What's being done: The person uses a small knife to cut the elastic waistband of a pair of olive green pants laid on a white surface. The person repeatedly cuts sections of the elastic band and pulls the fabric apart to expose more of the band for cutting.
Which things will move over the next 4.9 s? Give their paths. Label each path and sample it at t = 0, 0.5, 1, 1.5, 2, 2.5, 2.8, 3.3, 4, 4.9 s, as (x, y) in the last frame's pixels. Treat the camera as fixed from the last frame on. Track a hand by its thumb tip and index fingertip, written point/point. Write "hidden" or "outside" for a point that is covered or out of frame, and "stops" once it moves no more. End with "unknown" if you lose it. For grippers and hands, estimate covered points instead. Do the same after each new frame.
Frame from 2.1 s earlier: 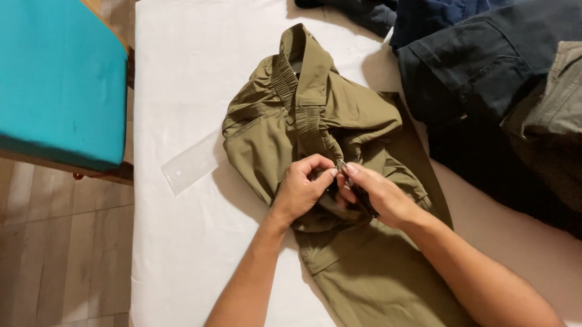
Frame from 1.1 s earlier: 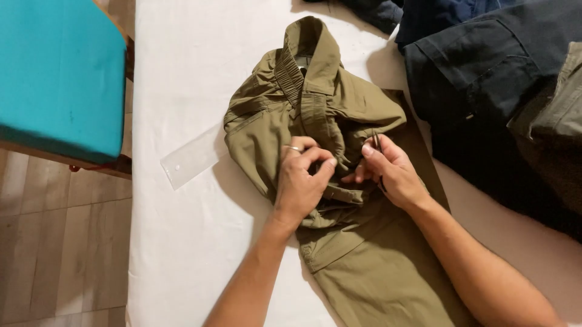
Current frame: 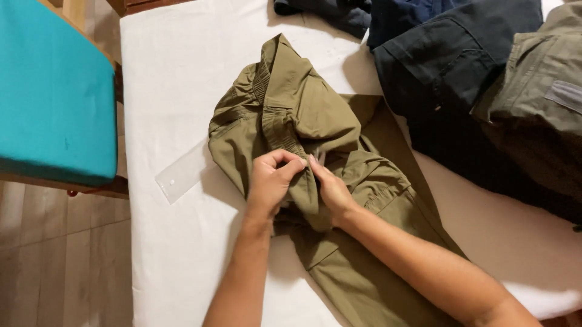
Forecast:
olive green pants: (323, 171) (325, 168) (325, 160) stops
small black thread snips: (320, 168) (368, 166) (318, 199) (333, 183) (338, 184) stops
right hand: (310, 161)/(295, 161) (370, 145)/(347, 157) (316, 191)/(312, 215) (330, 165)/(322, 191) (329, 164)/(325, 187) (327, 166)/(328, 186) stops

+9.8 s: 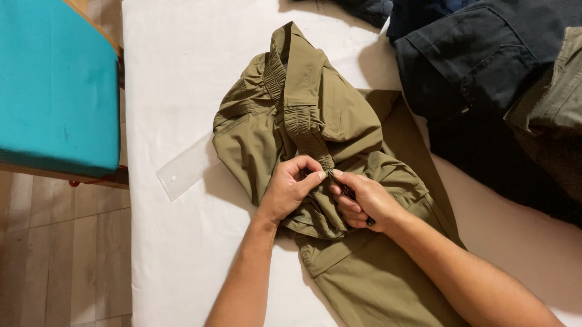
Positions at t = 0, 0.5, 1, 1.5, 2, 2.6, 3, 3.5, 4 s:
small black thread snips: (347, 192) (349, 192) (348, 194) (347, 194) (362, 164) (392, 133) (351, 163) (348, 175) (398, 168)
left hand: (325, 173)/(325, 172) (323, 173)/(325, 172) (318, 170)/(319, 171) (316, 174)/(316, 174) (318, 174)/(318, 173) (289, 177)/(286, 168) (251, 167)/(253, 142) (246, 148)/(254, 138) (272, 161)/(270, 141)
right hand: (335, 170)/(336, 190) (336, 169)/(337, 190) (336, 172)/(337, 193) (337, 170)/(336, 192) (354, 159)/(341, 155) (384, 129)/(370, 116) (332, 176)/(339, 146) (338, 183)/(334, 159) (395, 180)/(395, 159)

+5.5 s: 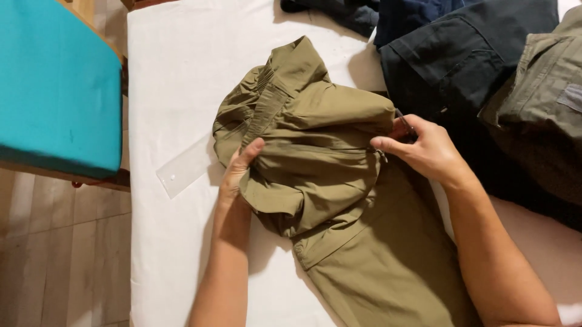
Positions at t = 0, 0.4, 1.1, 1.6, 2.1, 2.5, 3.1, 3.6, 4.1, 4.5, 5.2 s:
small black thread snips: (407, 129) (421, 116) (385, 134) (382, 150) (324, 216) (314, 242) (311, 214) (314, 218) (332, 189) (361, 157) (381, 149)
left hand: (263, 141)/(257, 138) (276, 153)/(282, 139) (288, 170)/(286, 153) (283, 172)/(284, 158) (281, 156)/(279, 141) (295, 164)/(288, 145) (289, 154)/(281, 139) (284, 145)/(274, 136) (278, 144)/(269, 135) (277, 143)/(269, 137) (266, 144)/(259, 138)
right hand: (376, 141)/(392, 131) (404, 110)/(405, 117) (375, 132)/(360, 128) (366, 140)/(356, 128) (315, 232)/(311, 195) (312, 250)/(318, 237) (321, 225)/(308, 188) (323, 227)/(305, 189) (334, 189)/(319, 174) (347, 169)/(353, 134) (355, 173)/(359, 125)

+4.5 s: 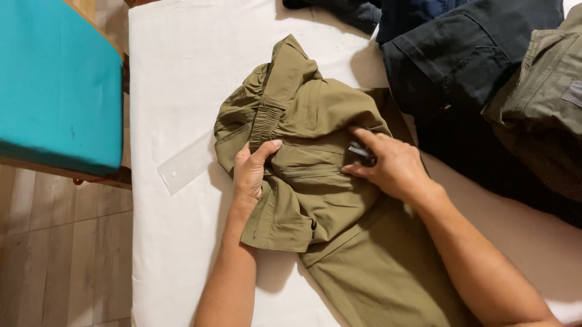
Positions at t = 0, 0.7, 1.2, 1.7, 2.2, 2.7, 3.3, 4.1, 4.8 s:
small black thread snips: (363, 154) (384, 147) (389, 145) (388, 147) (387, 147) (387, 147) (388, 148) (388, 148) (405, 137)
left hand: (279, 141)/(271, 135) (268, 142)/(261, 136) (269, 144)/(264, 131) (268, 146)/(265, 131) (257, 151)/(256, 133) (258, 155)/(258, 136) (259, 145)/(261, 131) (265, 138)/(266, 129) (266, 135)/(266, 131)
right hand: (349, 167)/(355, 132) (357, 170)/(361, 122) (367, 156)/(364, 125) (369, 164)/(363, 124) (367, 165)/(362, 125) (367, 165)/(363, 125) (368, 166)/(363, 125) (367, 166)/(361, 127) (379, 143)/(384, 136)

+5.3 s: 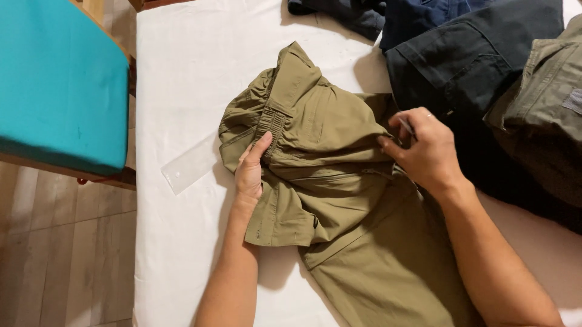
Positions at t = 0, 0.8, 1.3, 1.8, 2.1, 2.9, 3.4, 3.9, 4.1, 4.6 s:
olive green pants: (336, 179) (335, 179) (337, 178) (335, 178) (337, 178) (331, 186) (332, 188) (334, 190) (332, 192) (355, 201)
small black thread snips: (408, 131) (383, 150) (391, 146) (400, 149) (402, 148) (397, 154) (405, 150) (416, 155) (409, 156) (481, 174)
left hand: (264, 140)/(262, 141) (258, 131)/(260, 127) (256, 129)/(263, 123) (250, 128)/(259, 122) (248, 127)/(257, 119) (266, 145)/(259, 134) (268, 145)/(253, 137) (272, 155)/(263, 141) (277, 158)/(266, 142) (302, 178)/(303, 163)
right hand: (382, 147)/(389, 128) (366, 168)/(363, 135) (377, 166)/(373, 142) (383, 171)/(375, 133) (375, 164)/(373, 133) (385, 155)/(379, 131) (390, 154)/(387, 127) (385, 152)/(398, 128) (382, 150)/(394, 143) (455, 165)/(457, 172)

